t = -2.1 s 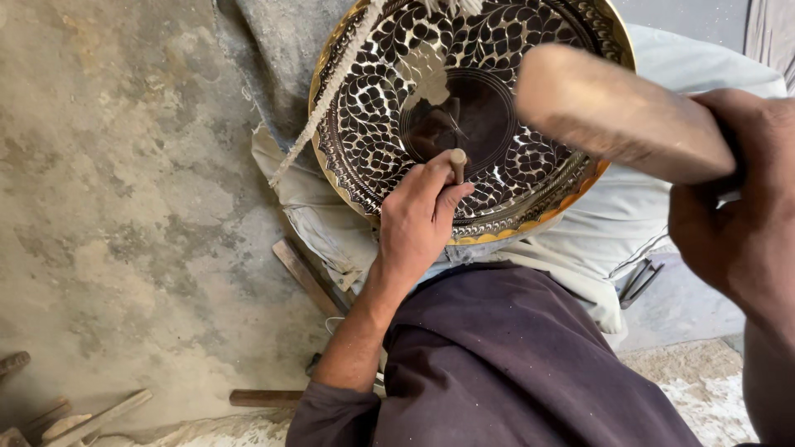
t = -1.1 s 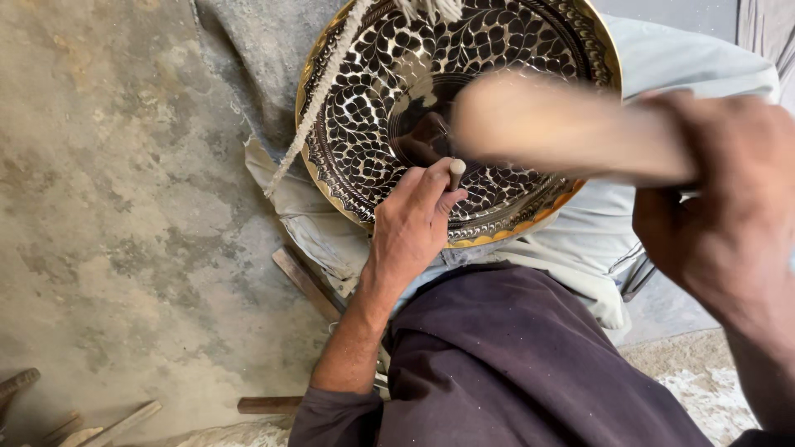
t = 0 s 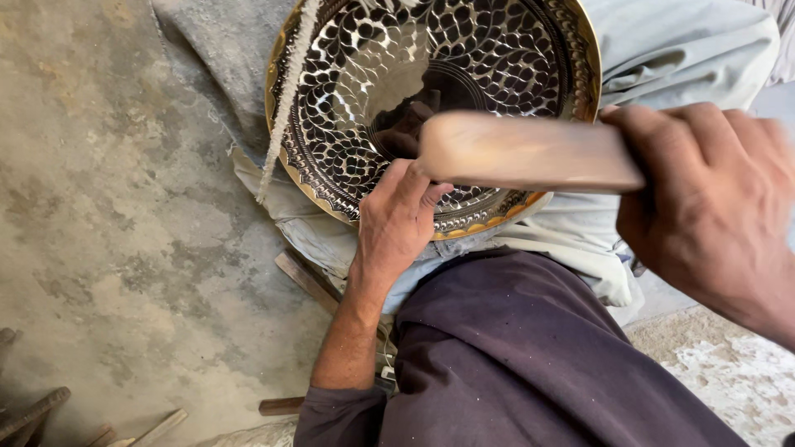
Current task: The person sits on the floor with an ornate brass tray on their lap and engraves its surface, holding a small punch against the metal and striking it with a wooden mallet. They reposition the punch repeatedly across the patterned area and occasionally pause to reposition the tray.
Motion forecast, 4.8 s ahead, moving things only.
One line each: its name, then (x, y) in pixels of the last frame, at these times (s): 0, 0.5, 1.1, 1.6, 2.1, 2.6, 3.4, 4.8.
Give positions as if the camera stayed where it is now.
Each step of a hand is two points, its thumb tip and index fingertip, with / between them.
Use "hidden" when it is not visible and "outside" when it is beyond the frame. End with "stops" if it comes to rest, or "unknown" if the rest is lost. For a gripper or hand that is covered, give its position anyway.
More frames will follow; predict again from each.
wooden mallet stick: (547, 154) (599, 117) (586, 86) (580, 123) (717, 112) (563, 143) (627, 134) (681, 200)
small metal punch: (430, 181) (410, 160) (437, 159) (447, 157) (459, 155) (464, 155) (472, 156) (501, 151)
left hand: (445, 181)/(441, 158) (435, 168)/(420, 146) (451, 171)/(436, 153) (456, 168)/(452, 136) (458, 169)/(459, 138) (452, 170)/(466, 134) (454, 170)/(475, 139) (462, 167)/(489, 143)
right hand: (630, 163)/(627, 109) (676, 156)/(670, 93) (653, 128)/(626, 80) (669, 133)/(653, 78) (636, 161)/(657, 114) (653, 165)/(666, 123) (622, 175)/(653, 129) (642, 220)/(644, 196)

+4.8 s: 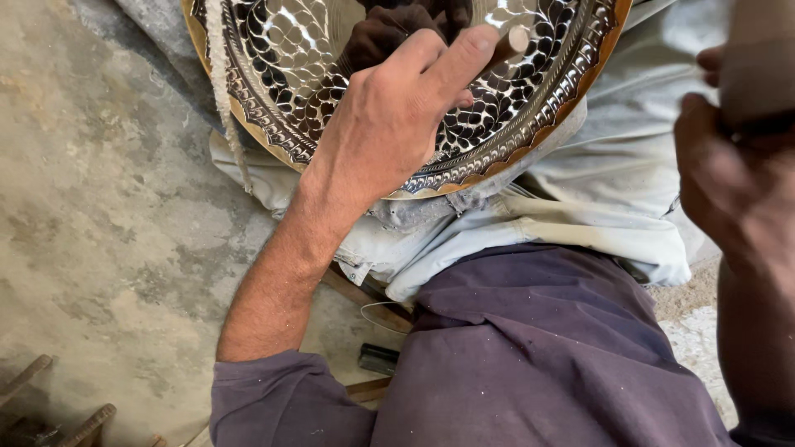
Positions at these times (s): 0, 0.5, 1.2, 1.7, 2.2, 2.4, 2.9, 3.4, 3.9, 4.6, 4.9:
ornate brass tray: (405, 25) (405, 25) (405, 25) (405, 25) (405, 25) (405, 25) (405, 25) (405, 25) (405, 25) (405, 25) outside
wooden mallet stick: (760, 68) (761, 89) (735, 109) (772, 35) (759, 38) (719, 10) (761, 26) (781, 43) (792, 37) outside outside
small metal punch: (503, 50) (513, 48) (489, 35) (491, 38) (495, 43) (498, 43) (502, 46) (500, 52) (501, 50) (239, 146) (180, 153)
left hand: (457, 87)/(485, 37) (455, 82)/(496, 36) (462, 76)/(483, 20) (464, 80)/(484, 26) (456, 81)/(490, 20) (459, 83)/(489, 27) (460, 82)/(493, 28) (460, 87)/(488, 30) (462, 87)/(492, 25) (271, 159)/(229, 136) (224, 151)/(191, 142)
right hand: (702, 113)/(705, 74) (732, 144)/(741, 72) (707, 104)/(724, 52) (696, 99)/(712, 59) (681, 88)/(697, 57) (702, 85)/(712, 46) (699, 75)/(713, 56) (703, 68)/(720, 45) (707, 71)/(732, 37) (630, 75)/(662, 39) outside

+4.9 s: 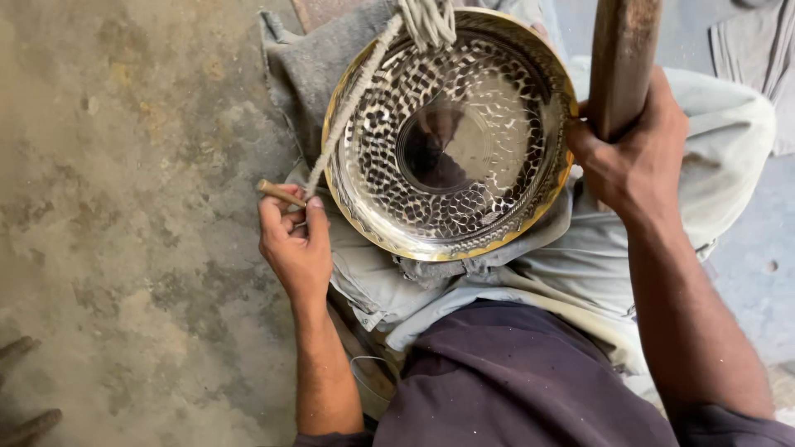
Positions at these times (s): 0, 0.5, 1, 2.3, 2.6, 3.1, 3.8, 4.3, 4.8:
wooden mallet stick: (621, 81) (693, 188) (674, 172) (499, 136) (487, 132) (505, 150) (502, 149) (504, 145) (514, 151)
small metal punch: (284, 195) (328, 259) (441, 189) (453, 198) (455, 197) (462, 204) hidden hidden hidden
left hand: (313, 201)/(294, 190) (353, 256)/(336, 246) (467, 193)/(444, 177) (471, 197)/(462, 197) (474, 198)/(462, 198) stops
right hand: (577, 126)/(608, 98) (645, 199)/(662, 194) (633, 188)/(656, 180) (581, 107)/(505, 77) (585, 108)/(510, 73) (594, 130)/(521, 94) (587, 119)/(521, 79) (587, 104)/(518, 73) (599, 116)/(555, 85)

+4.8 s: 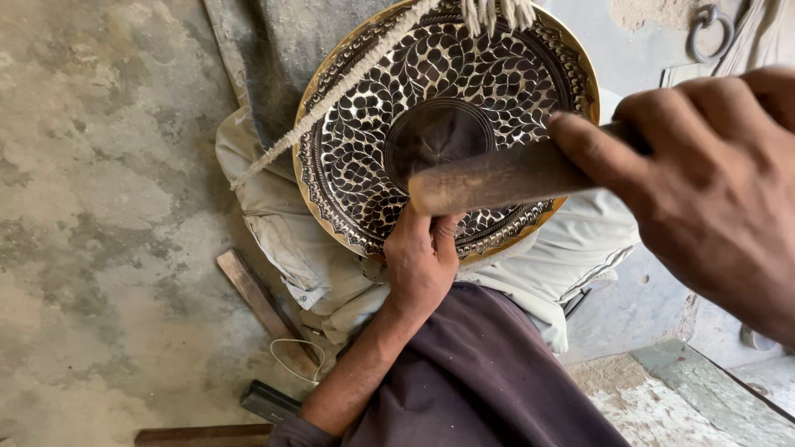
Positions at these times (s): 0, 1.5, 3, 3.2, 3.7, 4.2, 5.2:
wooden mallet stick: (528, 171) (520, 148) (565, 160) (613, 131) (618, 118) (623, 110) (538, 129)
right hand: (629, 159)/(599, 113) (621, 179)/(578, 120) (652, 210)/(638, 142) (620, 191)/(640, 104) (623, 180)/(583, 127) (614, 180)/(590, 114) (609, 158)/(606, 89)

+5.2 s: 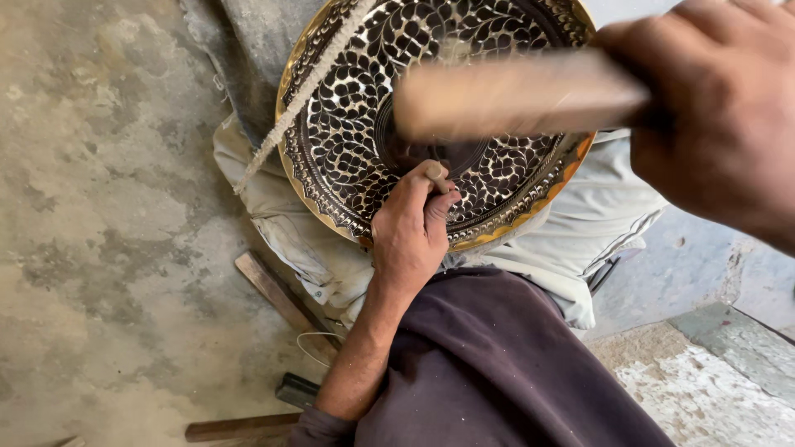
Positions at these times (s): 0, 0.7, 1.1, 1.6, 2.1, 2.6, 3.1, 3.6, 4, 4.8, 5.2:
wooden mallet stick: (534, 94) (541, 120) (609, 59) (541, 107) (539, 133) (544, 118) (566, 105) (554, 154) (554, 152) (543, 135) (538, 152)
right hand: (617, 117)/(606, 39) (631, 118)/(607, 68) (617, 122)/(601, 60) (605, 124)/(592, 54) (636, 131)/(600, 79) (619, 129)/(619, 73) (644, 151)/(626, 111) (642, 161)/(628, 119) (660, 173)/(630, 120) (643, 137)/(617, 94) (650, 157)/(612, 111)

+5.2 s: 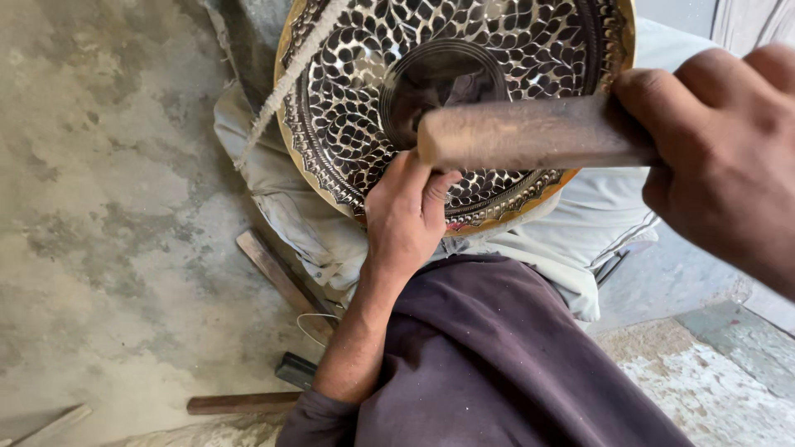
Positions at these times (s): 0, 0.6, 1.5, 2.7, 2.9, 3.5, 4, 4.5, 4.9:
wooden mallet stick: (553, 133) (589, 53) (718, 50) (651, 52) (603, 75) (576, 114) (574, 137) (582, 78) (540, 88)
left hand: (449, 166)/(440, 144) (463, 155)/(456, 133) (461, 155)/(453, 134) (463, 159)/(456, 130) (463, 159)/(456, 133) (464, 163)/(457, 139) (463, 165)/(458, 140) (462, 157)/(444, 149) (459, 160)/(439, 147)
right hand: (674, 142)/(636, 89) (653, 70)/(641, 27) (669, 97)/(662, 77) (653, 100)/(632, 31) (687, 94)/(645, 41) (675, 133)/(660, 73) (684, 160)/(655, 103) (703, 114)/(686, 40) (650, 103)/(644, 48)

